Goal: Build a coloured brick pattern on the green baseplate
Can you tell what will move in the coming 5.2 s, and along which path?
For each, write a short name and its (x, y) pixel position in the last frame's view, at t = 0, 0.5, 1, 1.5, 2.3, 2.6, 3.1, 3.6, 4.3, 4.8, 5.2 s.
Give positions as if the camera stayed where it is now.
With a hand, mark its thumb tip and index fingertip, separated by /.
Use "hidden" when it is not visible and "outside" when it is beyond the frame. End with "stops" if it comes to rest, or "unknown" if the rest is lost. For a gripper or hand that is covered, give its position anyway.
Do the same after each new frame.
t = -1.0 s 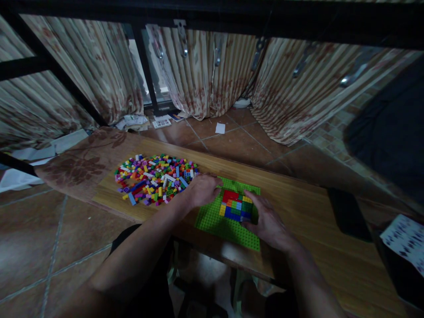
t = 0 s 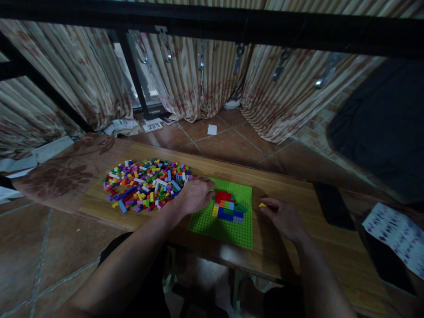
blue brick: (238, 220) (238, 220) (238, 220) hidden hidden hidden hidden hidden (240, 211) (279, 206) (260, 204)
dark green brick: (238, 215) (238, 215) (238, 215) (238, 214) (238, 214) (238, 213) (237, 212) (237, 214) (251, 216) (262, 218) (262, 218)
left hand: (213, 192)/(214, 192) (220, 200)/(222, 192) (226, 208)/(229, 191) (232, 209)/(229, 187) (231, 206)/(226, 186) (230, 206)/(227, 187) (230, 206)/(227, 188) (231, 207)/(227, 188) (231, 207)/(228, 189) (231, 206)/(229, 188) (215, 183)/(214, 171)
right hand: (263, 206)/(260, 201) (243, 207)/(239, 203) (245, 216)/(242, 204) (238, 220)/(232, 201) (240, 219)/(234, 209) (238, 218)/(232, 210) (238, 217)/(232, 211) (237, 220)/(231, 211) (239, 216)/(236, 208) (282, 201)/(277, 206) (254, 204)/(261, 200)

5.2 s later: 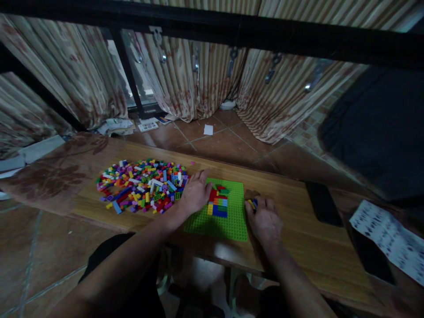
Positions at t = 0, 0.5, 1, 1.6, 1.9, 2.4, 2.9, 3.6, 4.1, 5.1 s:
yellow brick: (251, 204) hidden hidden (169, 202) stops
blue brick: (254, 203) (253, 207) (192, 195) (171, 197) hidden hidden hidden hidden hidden hidden
left hand: (211, 184)/(209, 171) (179, 162)/(182, 162) unknown
right hand: (249, 203)/(255, 199) (252, 212)/(250, 207) (194, 198)/(195, 194) (209, 190)/(207, 184) (228, 190)/(225, 188) (227, 194)/(223, 195) (227, 192)/(224, 192) (226, 193)/(223, 192) stops

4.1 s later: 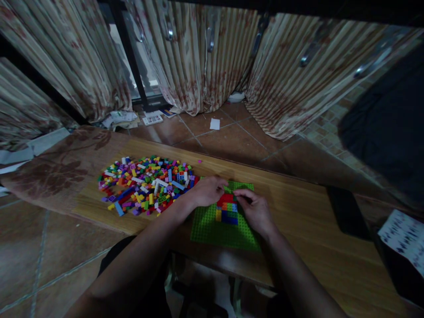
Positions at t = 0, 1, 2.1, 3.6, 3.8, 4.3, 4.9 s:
left hand: (222, 191)/(230, 188) (226, 196)/(228, 197) (218, 189)/(222, 191) (206, 187)/(208, 192) (205, 189)/(205, 193) (211, 188)/(215, 192) (179, 161)/(187, 164)
right hand: (237, 196)/(232, 194) (235, 197)/(230, 193) (232, 199)/(228, 194) (257, 205)/(253, 199) (255, 209)/(252, 205) (257, 207)/(255, 204) (181, 230)/(178, 218)

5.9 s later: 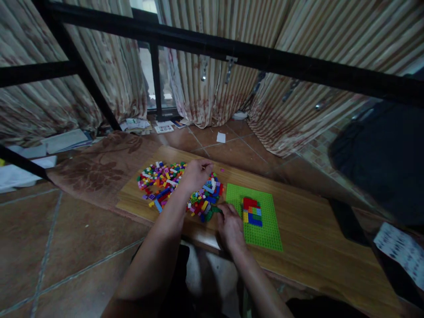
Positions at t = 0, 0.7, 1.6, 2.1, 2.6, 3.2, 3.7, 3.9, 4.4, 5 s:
blue brick: (212, 201) (209, 198) (273, 207) (270, 202) (261, 202) stops
left hand: (211, 166)/(215, 169) (192, 156)/(196, 157) (246, 192)/(248, 194) (248, 194)/(250, 195) (253, 196)/(255, 196) (255, 198)/(258, 199) (259, 205)/(260, 202) (259, 205)/(262, 202) (258, 205)/(263, 200) (255, 189)/(257, 187)
right hand: (221, 214)/(215, 208) (213, 201)/(210, 198) (275, 205)/(270, 203) (269, 202)/(266, 201) (264, 202)/(259, 200) (263, 202)/(258, 201) (262, 203)/(257, 201) (262, 203)/(257, 201) (262, 202)/(256, 201) (274, 196)/(267, 196)

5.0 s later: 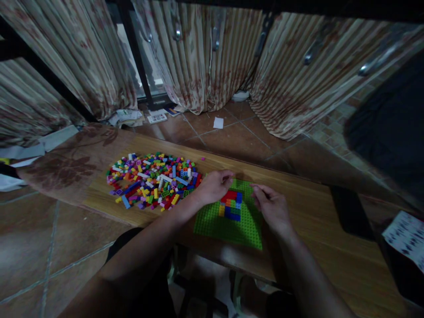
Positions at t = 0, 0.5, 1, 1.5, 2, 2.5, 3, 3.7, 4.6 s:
dark green brick: hidden (186, 204) (185, 205) (232, 201) stops
left hand: (232, 180)/(236, 178) (200, 148)/(205, 152) (185, 148)/(191, 149) (211, 168)/(217, 168) (222, 185)/(229, 185) (224, 190)/(229, 187) (228, 196)/(232, 189) (227, 196)/(233, 192) (223, 184)/(229, 186)
right hand: (254, 187)/(249, 187) (232, 213)/(226, 207) (189, 208)/(183, 201) (234, 205)/(231, 199) (232, 202)/(229, 198) (238, 201)/(236, 196) (236, 198)/(239, 190) (234, 198)/(236, 192) (255, 196)/(253, 193)

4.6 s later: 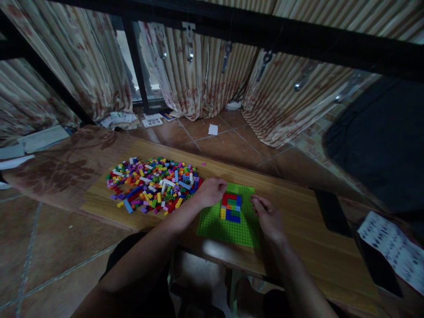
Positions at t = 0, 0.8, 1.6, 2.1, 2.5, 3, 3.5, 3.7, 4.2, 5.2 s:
dark green brick: (185, 217) (185, 217) (184, 220) (245, 218) (245, 213) (241, 214) stops
left hand: (225, 188)/(229, 190) (188, 157)/(193, 157) (176, 153)/(182, 154) (214, 182)/(218, 184) (225, 190)/(227, 191) (222, 189)/(224, 191) (221, 190)/(223, 192) stops
right hand: (254, 199)/(251, 197) (196, 237)/(188, 232) (181, 224)/(185, 215) (242, 224)/(247, 214) (245, 219)/(244, 209) (241, 220)/(240, 208) (241, 217)/(244, 215) (242, 216)/(244, 215) (244, 216)/(244, 213) (240, 213)/(246, 218)

